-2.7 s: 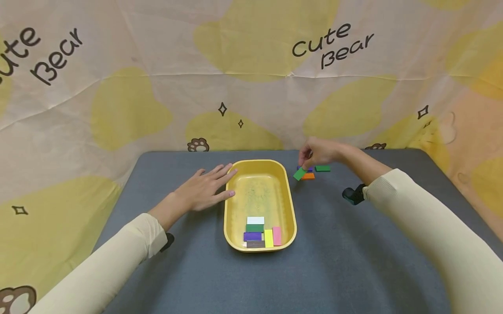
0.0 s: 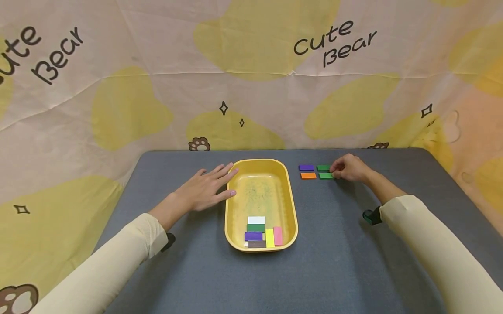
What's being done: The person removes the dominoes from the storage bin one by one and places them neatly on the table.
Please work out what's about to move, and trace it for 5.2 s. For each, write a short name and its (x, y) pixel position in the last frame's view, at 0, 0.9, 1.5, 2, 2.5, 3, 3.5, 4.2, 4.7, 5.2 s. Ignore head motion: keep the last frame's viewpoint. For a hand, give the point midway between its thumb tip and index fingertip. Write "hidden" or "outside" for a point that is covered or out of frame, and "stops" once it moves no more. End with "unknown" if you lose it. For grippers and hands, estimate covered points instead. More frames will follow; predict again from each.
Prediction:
pink domino: (278, 235) (278, 235) (278, 235) (278, 235) (278, 235) (278, 235) (278, 235) (277, 239) (277, 239) (277, 225)
right hand: (329, 175) (306, 162) (269, 182) (266, 206) (267, 221) (272, 226) (269, 230) (269, 233) (272, 235) (274, 219)

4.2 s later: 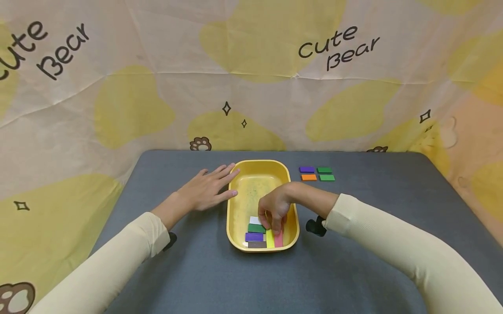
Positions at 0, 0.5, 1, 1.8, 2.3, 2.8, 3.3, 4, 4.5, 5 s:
pink domino: (279, 239) (279, 239) (279, 225) (297, 178) (307, 178) (312, 184) stops
right hand: (271, 233) (273, 236) (276, 220) (294, 176) (307, 175) (312, 182) (313, 184) (312, 184) (310, 172) (279, 175)

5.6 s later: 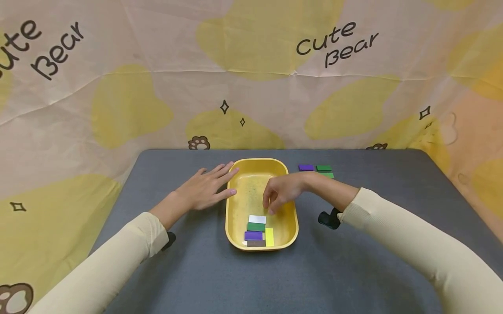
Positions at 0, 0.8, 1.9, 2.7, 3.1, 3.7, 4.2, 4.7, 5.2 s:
yellow domino: (270, 237) (270, 237) (270, 237) (271, 232) (280, 210) (304, 174) (319, 174) (329, 180) (330, 183)
right hand: (266, 212) (265, 226) (263, 233) (267, 225) (277, 205) (302, 170) (319, 172) (329, 178) (330, 181)

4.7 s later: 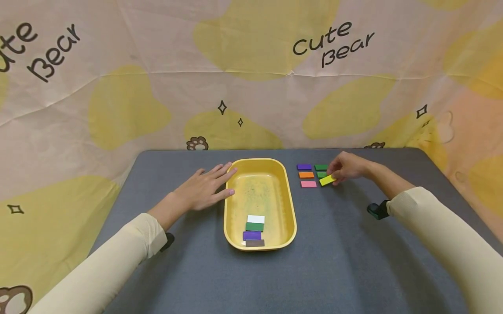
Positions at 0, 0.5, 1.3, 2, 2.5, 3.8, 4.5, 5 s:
right hand: (327, 178) (328, 180) (327, 179) (288, 162) (262, 178) (249, 208) (244, 214) (244, 217)

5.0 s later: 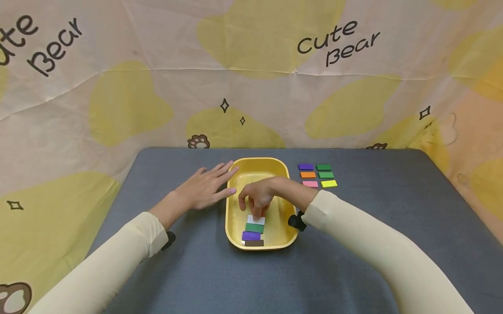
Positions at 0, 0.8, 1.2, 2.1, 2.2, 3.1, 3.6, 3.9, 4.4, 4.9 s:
white domino: (256, 220) (259, 210) (270, 193) (307, 183) (309, 184) (317, 192) stops
right hand: (246, 217) (251, 209) (262, 191) (301, 181) (303, 182) (316, 190) (314, 192) (315, 191) (314, 188) (297, 171)

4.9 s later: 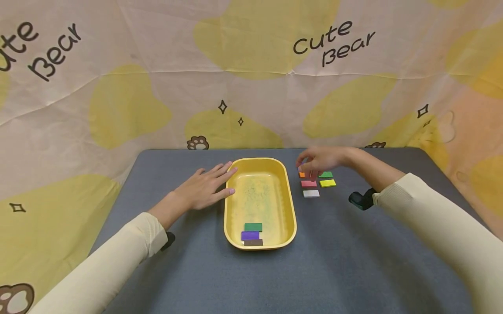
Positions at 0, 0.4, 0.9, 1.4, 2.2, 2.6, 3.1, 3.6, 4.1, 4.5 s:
dark green domino: (253, 228) (253, 228) (253, 228) (253, 228) (253, 228) (254, 226) (255, 226) (256, 222) (267, 206) (283, 190)
right hand: (295, 171) (276, 171) (254, 191) (245, 214) (239, 221) (239, 222) (247, 227) (249, 219) (262, 201) (276, 187)

